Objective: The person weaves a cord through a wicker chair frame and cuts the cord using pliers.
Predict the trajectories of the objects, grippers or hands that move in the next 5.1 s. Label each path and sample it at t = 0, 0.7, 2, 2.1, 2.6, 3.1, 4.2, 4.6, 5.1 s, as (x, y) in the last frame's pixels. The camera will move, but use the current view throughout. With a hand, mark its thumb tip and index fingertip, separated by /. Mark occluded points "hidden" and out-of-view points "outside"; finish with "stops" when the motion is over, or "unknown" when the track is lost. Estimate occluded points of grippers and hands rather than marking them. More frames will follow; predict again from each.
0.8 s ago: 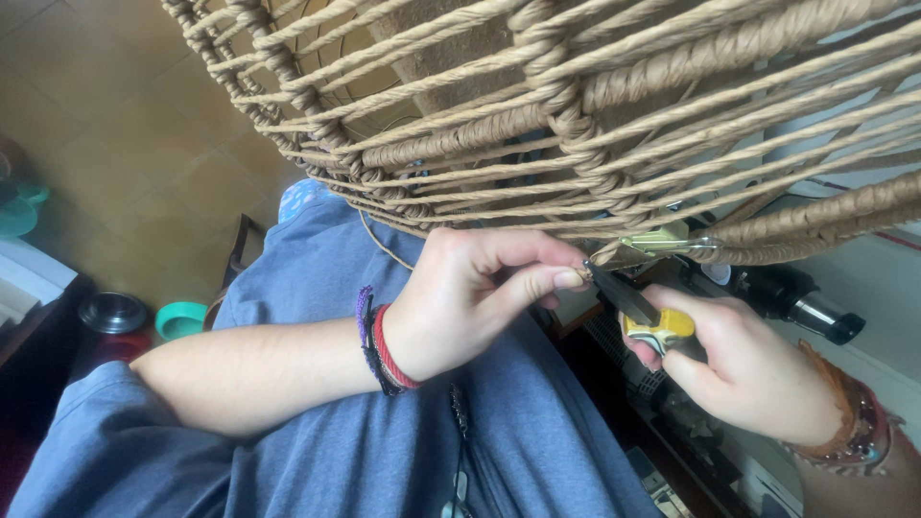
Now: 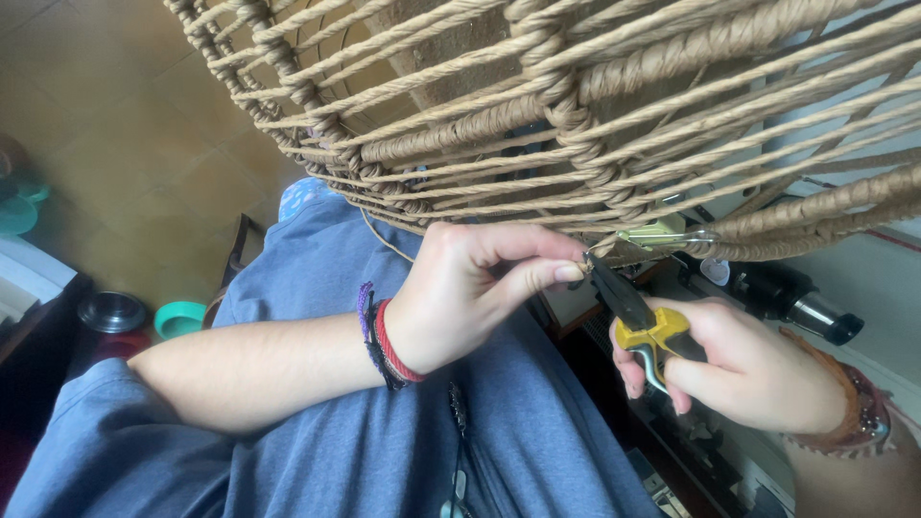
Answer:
yellow and black pliers: (633, 314) (628, 307) (642, 316) (638, 316) (620, 318) (632, 330) (634, 293) (639, 295) (613, 266)
tan twisted paper cord: (596, 250) (591, 252) (575, 270) (573, 271) (584, 267) (569, 258) (576, 260) (574, 271) (565, 271)
left hand: (574, 274)/(583, 262) (569, 272)/(577, 259) (555, 289)/(567, 287) (555, 287)/(570, 288) (560, 308)/(568, 260) (554, 270)/(557, 280) (549, 269)/(566, 269) (555, 284)/(570, 291) (555, 295)/(563, 282)
right hand: (674, 379)/(620, 367) (659, 354)/(627, 347) (662, 351)/(643, 300) (656, 348)/(641, 297) (639, 359)/(633, 306) (641, 360)/(626, 359) (687, 303)/(674, 269) (655, 338)/(645, 269) (632, 294)/(622, 256)

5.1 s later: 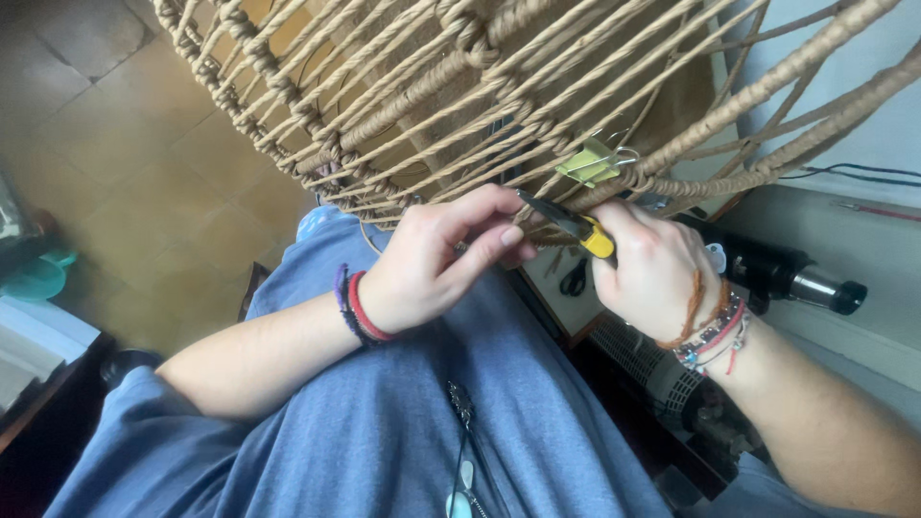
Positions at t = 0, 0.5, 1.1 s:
yellow and black pliers: (586, 232) (580, 247) (608, 327)
left hand: (516, 233)/(526, 228) (524, 238)/(520, 210) (635, 324)/(648, 317)
right hand: (607, 256)/(592, 221) (607, 278)/(597, 227) (596, 334)/(616, 320)

